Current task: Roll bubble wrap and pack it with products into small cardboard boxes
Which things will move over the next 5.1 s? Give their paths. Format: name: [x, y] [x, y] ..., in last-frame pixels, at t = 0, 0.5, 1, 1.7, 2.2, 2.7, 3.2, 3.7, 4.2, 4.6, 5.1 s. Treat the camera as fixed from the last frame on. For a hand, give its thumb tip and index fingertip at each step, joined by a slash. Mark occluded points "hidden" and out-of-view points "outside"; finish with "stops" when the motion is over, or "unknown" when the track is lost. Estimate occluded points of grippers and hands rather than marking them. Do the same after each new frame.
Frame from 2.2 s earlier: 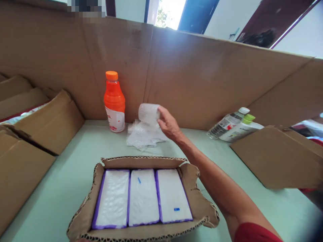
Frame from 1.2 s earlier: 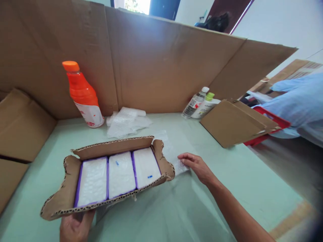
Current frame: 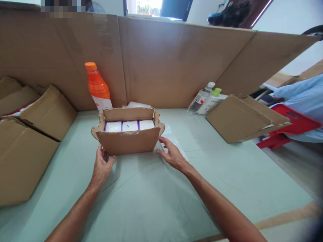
bubble wrap sheet: [175, 143] [171, 148] [117, 209] [128, 196] [126, 195] [127, 197] [127, 123] [130, 125] stops
left hand: [115, 154]/[105, 142] [115, 208]/[112, 191] [83, 210]/[81, 193] [103, 207]/[110, 197] [101, 207]/[100, 189] [104, 207]/[105, 197] [86, 148]/[94, 135] [110, 127]/[103, 132] [122, 126]/[108, 136] [126, 127]/[118, 138] [104, 147]/[98, 135]
right hand: [159, 151]/[156, 140] [178, 164]/[174, 165] [127, 204]/[119, 202] [161, 187]/[159, 182] [151, 190]/[151, 176] [154, 193]/[145, 191] [170, 133]/[158, 128] [154, 125]/[154, 130] [154, 123]/[153, 127] [133, 123]/[151, 130] [154, 142]/[154, 131]

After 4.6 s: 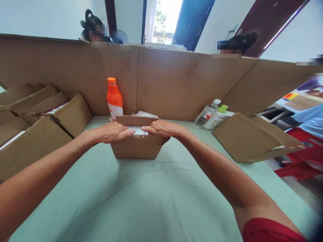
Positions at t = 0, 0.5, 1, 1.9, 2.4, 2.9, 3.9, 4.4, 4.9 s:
cardboard box of purple tissue packs: [137, 141] [137, 139] [161, 168] outside [296, 204] [238, 183] stops
cardboard box with white carton: [33, 145] [33, 145] [33, 145] [33, 145] [33, 145] [33, 145] [101, 169] [102, 168] [104, 166]
left hand: [135, 131]/[126, 140] [113, 147]/[109, 136] [132, 172]/[129, 160] [146, 196]/[146, 184] [148, 201]/[150, 193] [89, 168]/[93, 159] [61, 204]/[73, 187] [58, 205]/[41, 189] [75, 193]/[68, 181]
right hand: [141, 128]/[156, 137] [157, 149]/[158, 139] [184, 197]/[190, 174] outside unknown

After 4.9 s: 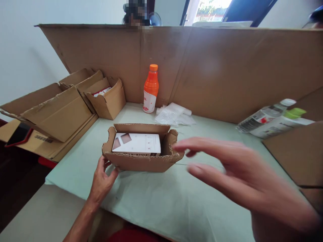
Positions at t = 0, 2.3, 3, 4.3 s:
cardboard box with white carton: [141, 149] [148, 131] [152, 132] [152, 132]
bubble wrap sheet: hidden [213, 143] [181, 172] [181, 187]
left hand: [117, 164]/[111, 153] [136, 147]/[130, 140] [173, 206]/[179, 191] [164, 214]/[169, 218]
right hand: [192, 170]/[186, 148] [212, 140]/[211, 143] [188, 175]/[187, 171] [200, 192]/[196, 182]

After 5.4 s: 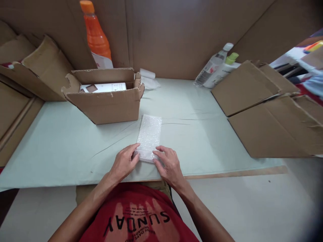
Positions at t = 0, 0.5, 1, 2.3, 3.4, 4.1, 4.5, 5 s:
cardboard box with white carton: [107, 97] [107, 97] [107, 97] [107, 97] [107, 97] [107, 97] [131, 97] [159, 110]
bubble wrap sheet: [149, 138] [147, 144] [145, 152] [141, 158] [133, 85] stops
left hand: [137, 153]/[141, 145] [136, 158]/[140, 149] [136, 161]/[140, 150] [134, 165]/[135, 146] [118, 148]/[120, 143] [89, 131]/[83, 122] [113, 116]/[109, 111] [142, 125]/[136, 116]
right hand: [155, 159]/[151, 154] [154, 160]/[150, 154] [152, 163]/[149, 156] [144, 160]/[144, 148] [133, 83]/[133, 83] [150, 96]/[151, 91] [151, 111]/[154, 108] [179, 130]/[180, 124]

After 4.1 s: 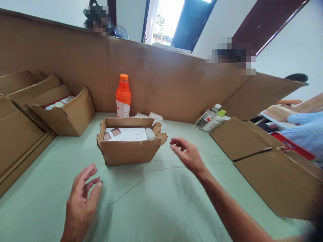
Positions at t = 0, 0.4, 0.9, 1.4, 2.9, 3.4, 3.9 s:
cardboard box with white carton: [130, 143] [150, 144] [176, 159] [231, 150] [223, 139] stops
cardboard box of snack bags: [66, 112] [66, 112] [66, 112] [66, 112] [66, 112] [65, 109] [101, 158]
left hand: [102, 180]/[94, 167] [130, 162]/[124, 154] [158, 174]/[150, 161] [209, 146]/[202, 136] [152, 203]/[156, 189] [73, 110]/[68, 93] [54, 187]/[69, 169]
right hand: [167, 145]/[166, 139] [165, 157]/[167, 153] [194, 181]/[194, 173] [233, 170]/[240, 163] unknown

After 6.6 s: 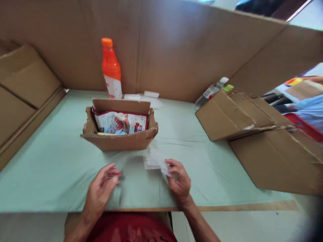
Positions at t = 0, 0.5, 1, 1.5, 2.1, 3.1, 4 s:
cardboard box of snack bags: [121, 126] [121, 126] [121, 126] [121, 126] [123, 125] [127, 117] [127, 117]
bubble wrap sheet: [156, 162] [144, 184] [159, 193] [160, 193] [160, 192] [148, 182] [142, 179]
left hand: [117, 174]/[113, 164] [127, 176]/[124, 165] [137, 217]/[142, 209] [150, 205]/[153, 205] [110, 142]/[99, 132] [125, 207]/[133, 200] [134, 199]/[138, 197]
right hand: [170, 169]/[169, 173] [166, 174]/[168, 179] [181, 178]/[178, 171] [160, 169]/[152, 166] [146, 143]/[145, 133] [143, 145]/[141, 145] [155, 200]/[154, 185]

